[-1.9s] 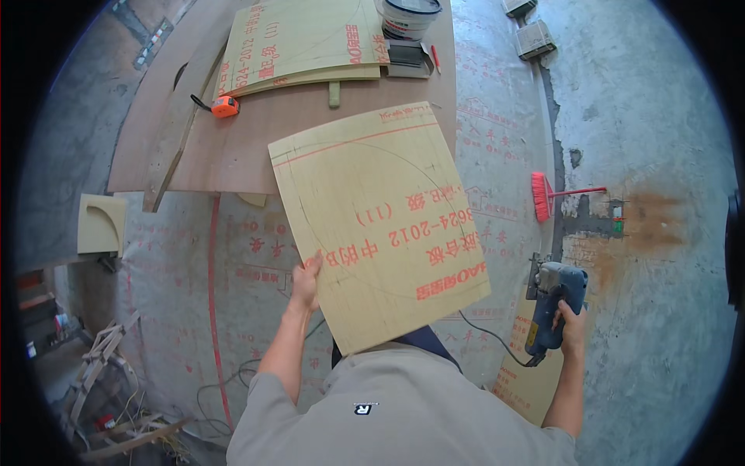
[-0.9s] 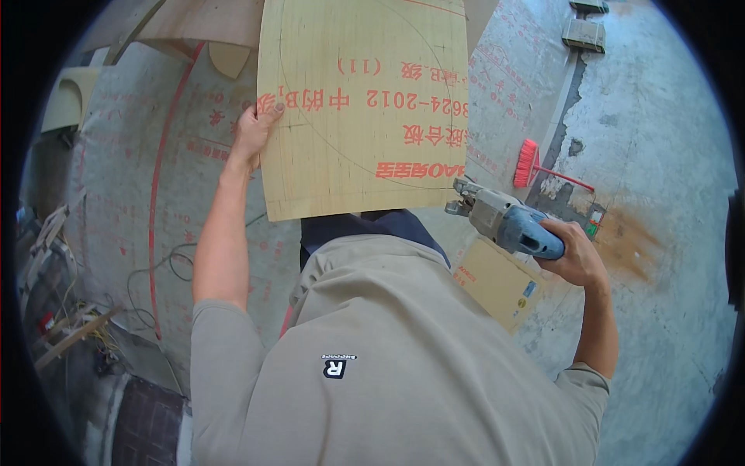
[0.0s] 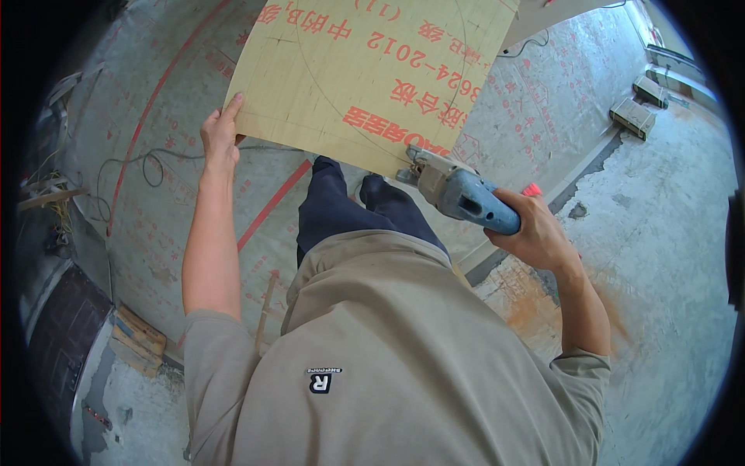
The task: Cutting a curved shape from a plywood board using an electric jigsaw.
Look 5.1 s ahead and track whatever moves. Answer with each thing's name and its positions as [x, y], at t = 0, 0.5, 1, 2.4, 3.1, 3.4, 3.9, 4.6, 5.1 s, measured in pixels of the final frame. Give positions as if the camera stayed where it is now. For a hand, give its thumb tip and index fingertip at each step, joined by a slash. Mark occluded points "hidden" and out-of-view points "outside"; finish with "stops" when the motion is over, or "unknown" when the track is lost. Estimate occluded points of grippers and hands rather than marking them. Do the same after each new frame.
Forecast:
blue and grey electric jigsaw: [460, 191] [447, 194] [451, 192] [448, 191] [444, 191] [442, 189] [441, 189] [439, 187] [453, 193]
left hand: [239, 93]/[240, 103] [248, 81]/[248, 102] stops
right hand: [493, 232]/[491, 211] [483, 235]/[478, 208] [483, 234]/[480, 212] [479, 234]/[479, 214] [474, 236]/[475, 216] [473, 236]/[474, 215] [472, 232]/[471, 212] [468, 227]/[469, 212] [485, 235]/[484, 215]

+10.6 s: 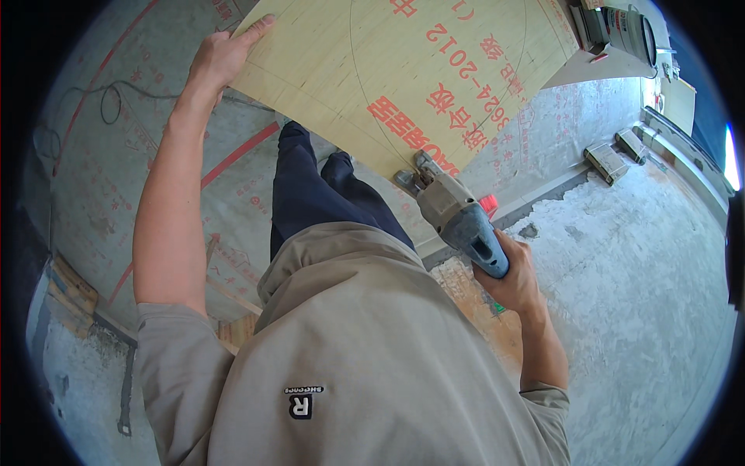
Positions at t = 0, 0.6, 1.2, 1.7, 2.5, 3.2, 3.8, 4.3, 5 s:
blue and grey electric jigsaw: [459, 218] [454, 214] [451, 212] [449, 211] [446, 212] stops
right hand: [478, 269]/[483, 251] [474, 264]/[478, 248] [472, 259]/[475, 247] [469, 259]/[472, 243] [466, 265]/[472, 247] stops

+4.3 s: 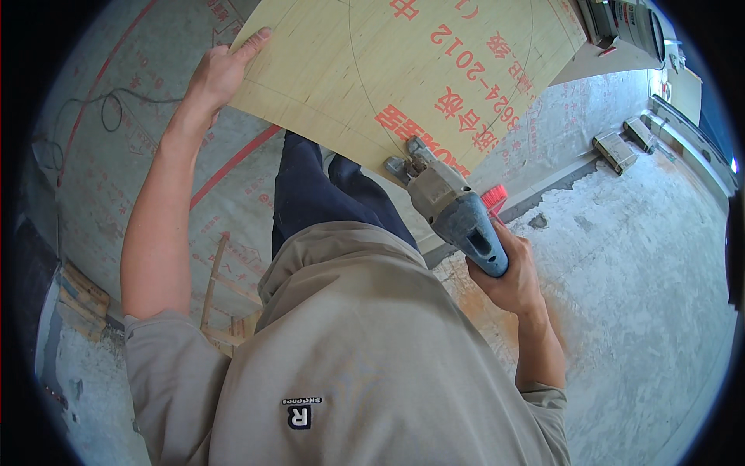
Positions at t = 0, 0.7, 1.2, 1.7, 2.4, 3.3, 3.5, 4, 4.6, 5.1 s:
blue and grey electric jigsaw: [454, 211] [452, 214] [449, 211] [449, 210] [447, 208] [445, 206] [443, 204] [441, 202] stops
right hand: [473, 266]/[479, 245] [471, 267]/[478, 248] [466, 264]/[473, 246] [464, 265]/[471, 245] [463, 263]/[469, 242] [461, 261]/[467, 240] [460, 260]/[466, 239] [459, 256]/[464, 237] [458, 253]/[462, 234] [456, 252]/[460, 232]

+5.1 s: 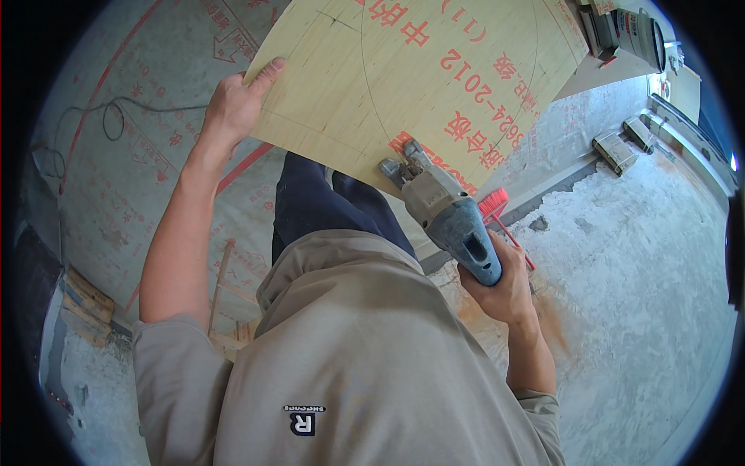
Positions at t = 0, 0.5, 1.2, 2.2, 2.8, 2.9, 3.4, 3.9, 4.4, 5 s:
blue and grey electric jigsaw: [448, 217] [452, 223] [460, 228] [465, 229] [463, 224] stops
left hand: [283, 58]/[277, 82] [281, 60]/[272, 86] [282, 60]/[272, 85] [285, 58]/[271, 77] [286, 59]/[274, 78] [287, 58]/[274, 79] [288, 63]/[274, 82] [285, 63]/[275, 85] [288, 77]/[273, 86] [290, 76]/[277, 87]
right hand: [464, 269]/[468, 250] [470, 271]/[474, 256] [478, 279]/[484, 261] [484, 272]/[487, 258] [480, 273]/[481, 256] [479, 274]/[481, 256] [479, 274]/[481, 257] stops

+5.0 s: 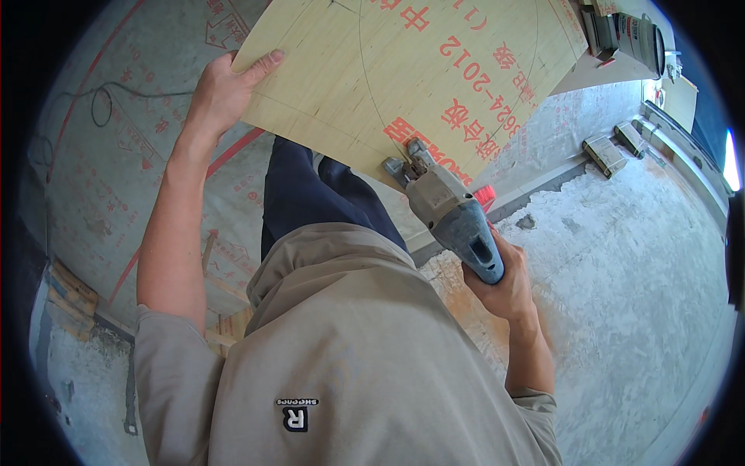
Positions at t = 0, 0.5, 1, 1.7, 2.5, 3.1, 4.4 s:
right hand: [467, 270]/[474, 252] [467, 268]/[475, 254] [467, 264]/[466, 238] [467, 268]/[476, 255] [461, 264]/[470, 251] stops

